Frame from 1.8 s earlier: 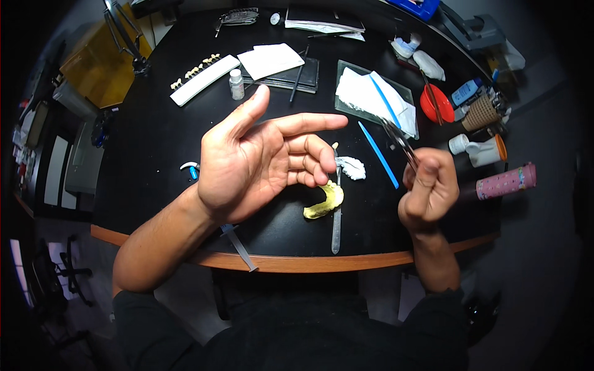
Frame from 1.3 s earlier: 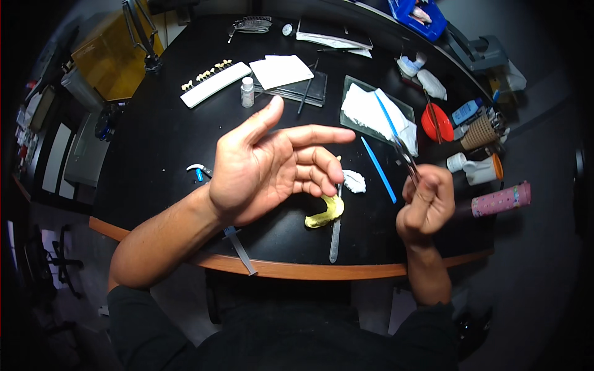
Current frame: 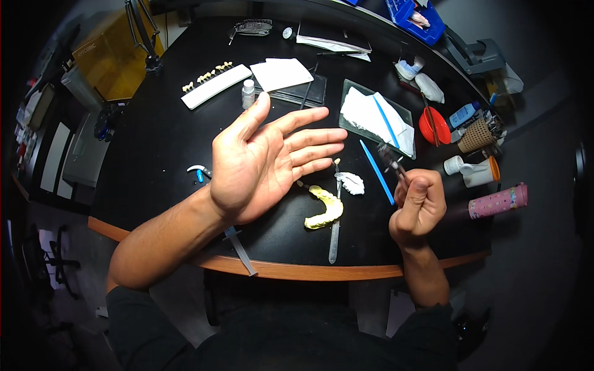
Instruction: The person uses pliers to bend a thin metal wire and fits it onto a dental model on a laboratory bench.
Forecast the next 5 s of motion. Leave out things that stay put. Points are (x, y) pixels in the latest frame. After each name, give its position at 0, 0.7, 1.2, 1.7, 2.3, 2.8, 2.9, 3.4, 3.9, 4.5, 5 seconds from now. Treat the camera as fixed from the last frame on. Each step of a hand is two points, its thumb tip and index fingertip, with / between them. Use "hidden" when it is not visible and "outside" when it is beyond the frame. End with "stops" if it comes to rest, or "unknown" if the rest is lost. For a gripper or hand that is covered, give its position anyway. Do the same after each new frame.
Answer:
curved metal tweezers: (397, 169) (352, 171) (355, 168) (361, 163) (389, 157) (370, 158) (394, 159) (363, 165) (359, 175) (362, 166) (408, 191)
left hand: (259, 92)/(328, 112) (245, 88)/(320, 104) (245, 87)/(323, 103) (247, 85)/(327, 104) (254, 90)/(331, 114) (264, 94)/(342, 128) (263, 95)/(340, 127) (248, 89)/(326, 106) (244, 84)/(323, 102) (239, 84)/(318, 98) (239, 86)/(317, 97)
right hand: (410, 169)/(397, 175) (379, 172)/(375, 179) (393, 169)/(384, 175) (396, 168)/(388, 173) (408, 168)/(397, 171) (407, 165)/(397, 170) (412, 169)/(400, 172) (390, 169)/(384, 175) (392, 179)/(386, 184) (390, 175)/(374, 187) (396, 190)/(385, 199)

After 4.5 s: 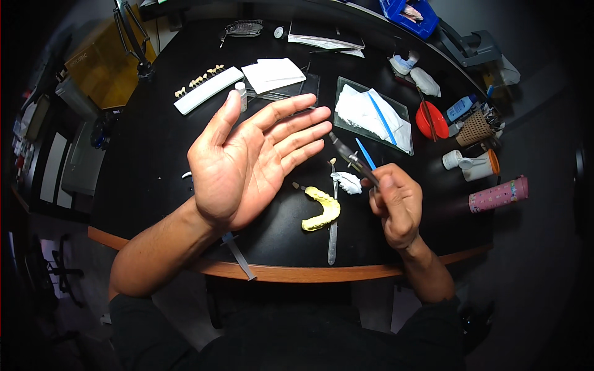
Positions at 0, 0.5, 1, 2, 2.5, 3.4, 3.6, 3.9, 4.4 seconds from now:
curved metal tweezers: (359, 166) (408, 191) (367, 155) (356, 157) (363, 159) (373, 170) (387, 165) (391, 162) (355, 158)
left hand: (230, 88)/(312, 99) (230, 89)/(311, 97) (241, 96)/(322, 109) (247, 97)/(325, 115) (253, 97)/(334, 121) (248, 94)/(328, 113) (242, 94)/(323, 109) unknown
right hand: (388, 175)/(373, 187) (394, 190)/(384, 200) (378, 171)/(375, 185) (374, 170)/(371, 184) (382, 176)/(377, 188) (389, 183)/(386, 197) (393, 175)/(390, 191) (393, 171)/(389, 188) (379, 167)/(380, 185)

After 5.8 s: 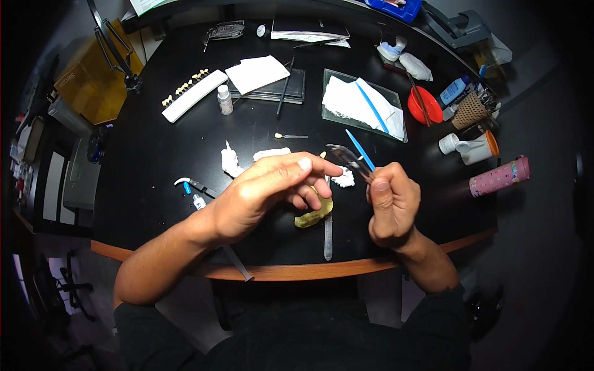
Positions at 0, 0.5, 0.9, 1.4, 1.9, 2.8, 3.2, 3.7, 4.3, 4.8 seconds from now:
curved metal tweezers: (356, 165) (360, 166) (355, 170) (363, 164) (376, 156) (391, 154) (345, 155) (384, 156) (390, 162) (370, 147)
left hand: (304, 156)/(335, 175) (308, 172)/(317, 173) (312, 183)/(306, 189) (312, 191)/(312, 180) (305, 208)/(338, 153) (310, 205)/(329, 139) unknown
right hand: (369, 179)/(369, 190) (376, 179)/(373, 189) (371, 178)/(369, 189) (378, 176)/(375, 186) (387, 169)/(381, 181) (392, 162)/(388, 180) (378, 164)/(379, 181) (391, 166)/(386, 184) (401, 177)/(391, 187) (379, 161)/(374, 180)

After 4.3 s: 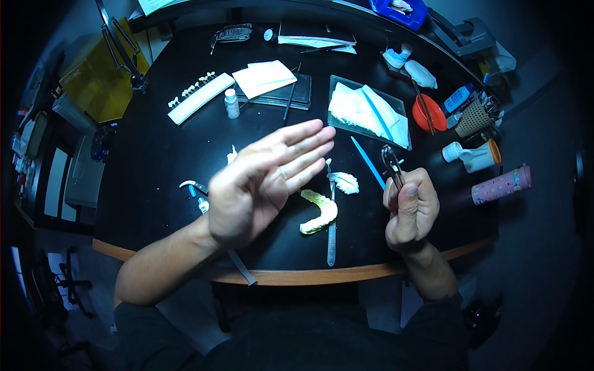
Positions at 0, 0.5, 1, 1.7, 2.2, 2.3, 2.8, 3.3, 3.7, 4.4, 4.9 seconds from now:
curved metal tweezers: (394, 169) (374, 153) (384, 170) (348, 157) (381, 155) (361, 154) (368, 148) (372, 152) (365, 157) (357, 162) (358, 163)
left hand: (276, 145)/(317, 125) (237, 110)/(304, 112) (228, 106)/(301, 106) (216, 102)/(292, 99) (229, 106)/(307, 106) (228, 108)/(307, 108) (245, 111)/(328, 132) (306, 161)/(314, 161) (310, 160)/(311, 154) (309, 168)/(311, 158) (304, 171)/(308, 165)
right hand: (404, 185)/(394, 193) (383, 168)/(378, 186) (393, 186)/(385, 196) (364, 173)/(365, 189) (385, 166)/(380, 184) (376, 163)/(374, 181) (380, 161)/(378, 180) (387, 167)/(382, 183) (381, 171)/(378, 186) (376, 174)/(375, 189) (377, 175)/(376, 190)

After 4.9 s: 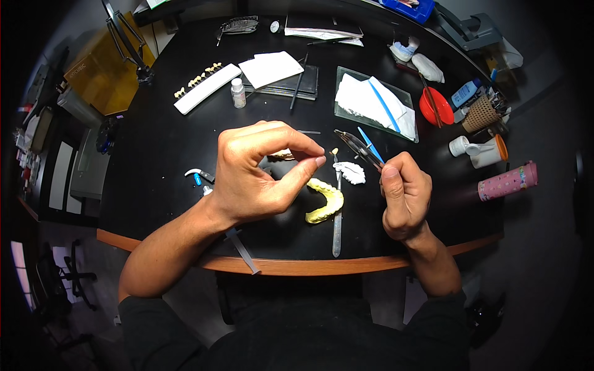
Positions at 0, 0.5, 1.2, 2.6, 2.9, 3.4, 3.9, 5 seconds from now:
curved metal tweezers: (366, 153) (358, 160) (339, 186) (342, 183) (340, 195) (343, 184) (342, 187) (347, 181)
left hand: (311, 159)/(315, 153) (293, 159)/(299, 155) (283, 149)/(271, 152) (283, 149)/(272, 150) (280, 150)/(276, 148) (285, 151)/(273, 152) (286, 149)/(272, 152) (285, 152)/(277, 151)
right hand: (384, 165)/(383, 180) (378, 170)/(380, 184) (355, 200)/(366, 192) (357, 204)/(372, 193) (357, 215)/(373, 204) (361, 203)/(372, 194) (359, 208)/(372, 199) (362, 203)/(377, 194)

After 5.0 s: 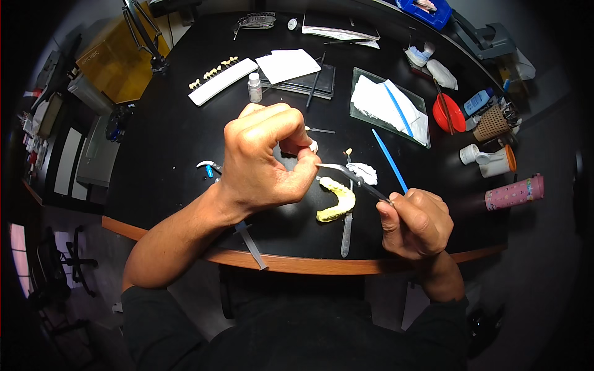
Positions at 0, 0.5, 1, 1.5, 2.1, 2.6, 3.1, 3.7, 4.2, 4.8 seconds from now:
curved metal tweezers: (360, 182) (354, 197) (365, 166) (367, 165) (360, 178) (338, 211) (339, 203) (340, 204) (343, 194) (339, 202)
left hand: (300, 150)/(293, 148) (301, 144)/(299, 143) (298, 154)/(292, 161) (296, 131)/(264, 161) (280, 149)/(288, 159) (286, 181)/(289, 183) (285, 188)/(288, 185) (287, 189)/(288, 186) (286, 183)/(288, 182) (286, 182)/(290, 183)
right hand: (374, 205)/(389, 196) (367, 213)/(382, 208) (379, 187)/(392, 194) (381, 185)/(393, 191) (374, 204)/(384, 184) (366, 223)/(364, 209) (370, 220)/(364, 204) (372, 224)/(365, 207) (373, 214)/(367, 199) (369, 217)/(365, 205)

